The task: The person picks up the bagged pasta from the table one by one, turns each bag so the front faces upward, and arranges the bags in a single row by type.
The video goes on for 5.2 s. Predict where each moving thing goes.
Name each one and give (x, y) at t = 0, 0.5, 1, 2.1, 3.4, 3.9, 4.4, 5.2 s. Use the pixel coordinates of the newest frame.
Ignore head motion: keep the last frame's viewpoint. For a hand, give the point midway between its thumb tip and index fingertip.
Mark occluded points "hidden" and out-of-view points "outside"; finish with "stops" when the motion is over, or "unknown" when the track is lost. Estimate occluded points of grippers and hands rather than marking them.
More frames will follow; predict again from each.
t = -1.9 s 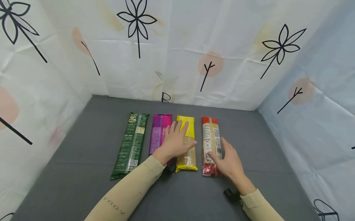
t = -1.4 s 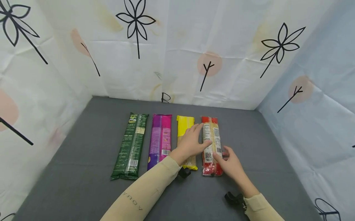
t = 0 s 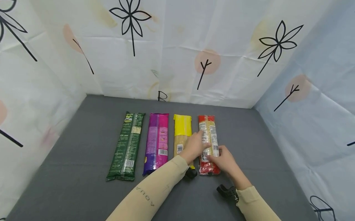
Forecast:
red spaghetti bag: (209, 145) (207, 143) (208, 140) (199, 131) (204, 140) (209, 137) (220, 136) (223, 135)
left hand: (207, 138) (207, 137) (206, 131) (195, 128) (199, 131) (204, 136) (219, 151) (220, 158)
right hand: (211, 154) (210, 151) (211, 147) (201, 150) (206, 146) (214, 140) (224, 137) (228, 136)

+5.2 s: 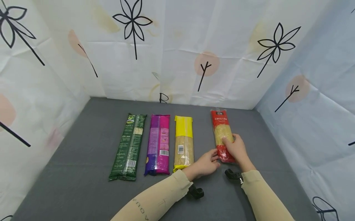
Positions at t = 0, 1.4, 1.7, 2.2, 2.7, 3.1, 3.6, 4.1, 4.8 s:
left hand: (220, 158) (182, 132) (182, 130) (183, 133) (183, 133) (183, 133) (182, 133) (181, 132) (181, 127)
right hand: (228, 136) (197, 139) (191, 144) (187, 148) (187, 148) (186, 147) (185, 147) (184, 146) (187, 139)

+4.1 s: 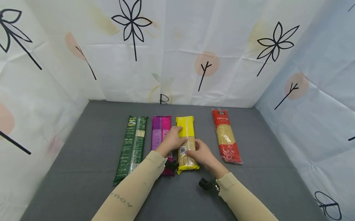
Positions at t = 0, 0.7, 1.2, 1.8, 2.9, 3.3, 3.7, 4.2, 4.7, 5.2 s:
yellow spaghetti bag: (186, 143) (189, 138) (189, 130) (184, 127) (181, 131) (180, 133) (180, 136) (183, 139) (186, 136) (198, 130)
left hand: (184, 133) (184, 128) (183, 122) (177, 118) (171, 120) (170, 120) (172, 121) (174, 123) (177, 125) (192, 138)
right hand: (187, 147) (190, 140) (191, 137) (186, 139) (184, 143) (188, 140) (188, 142) (187, 145) (191, 141) (202, 134)

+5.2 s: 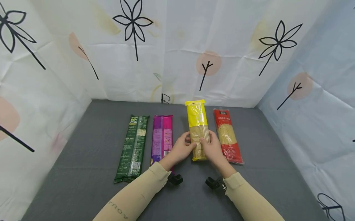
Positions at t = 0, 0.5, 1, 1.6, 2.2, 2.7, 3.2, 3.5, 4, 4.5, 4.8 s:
yellow spaghetti bag: (199, 130) (205, 133) (204, 135) stops
pink and purple spaghetti bag: (162, 144) (162, 144) (162, 144) (162, 144) (162, 144) (162, 144) (163, 145) (163, 145) (167, 149) stops
left hand: (193, 137) (201, 149) (200, 150) (197, 148) (165, 127) (159, 125) (159, 129) (159, 131) (161, 131) (159, 122) (158, 124)
right hand: (203, 134) (208, 136) (208, 138) (208, 137) (184, 140) (171, 145) (166, 147) (166, 147) (170, 153) stops

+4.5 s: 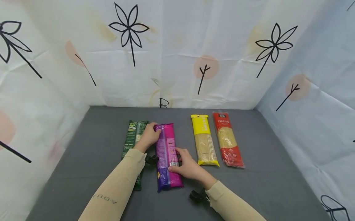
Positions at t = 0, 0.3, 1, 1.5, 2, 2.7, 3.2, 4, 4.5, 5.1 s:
pink and purple spaghetti bag: (168, 155) (168, 157) (167, 156) (168, 150) (170, 147) (172, 136) (170, 130) (167, 135) (167, 138) (168, 143)
left hand: (158, 127) (157, 128) (155, 125) (155, 118) (157, 120) (162, 118) (165, 118) (160, 123) (157, 123) (157, 123)
right hand: (171, 158) (171, 160) (170, 163) (171, 159) (173, 155) (176, 145) (177, 143) (171, 150) (172, 151) (175, 148)

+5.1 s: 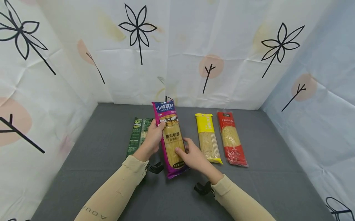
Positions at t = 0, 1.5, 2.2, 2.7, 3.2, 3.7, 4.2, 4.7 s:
pink and purple spaghetti bag: (172, 139) (182, 137) stops
left hand: (162, 119) (175, 140) (175, 142) (175, 142) (175, 142) (154, 127) (140, 118) (140, 122)
right hand: (179, 144) (186, 140) (186, 144) (186, 144) (186, 143) (174, 136) (149, 146) (142, 154)

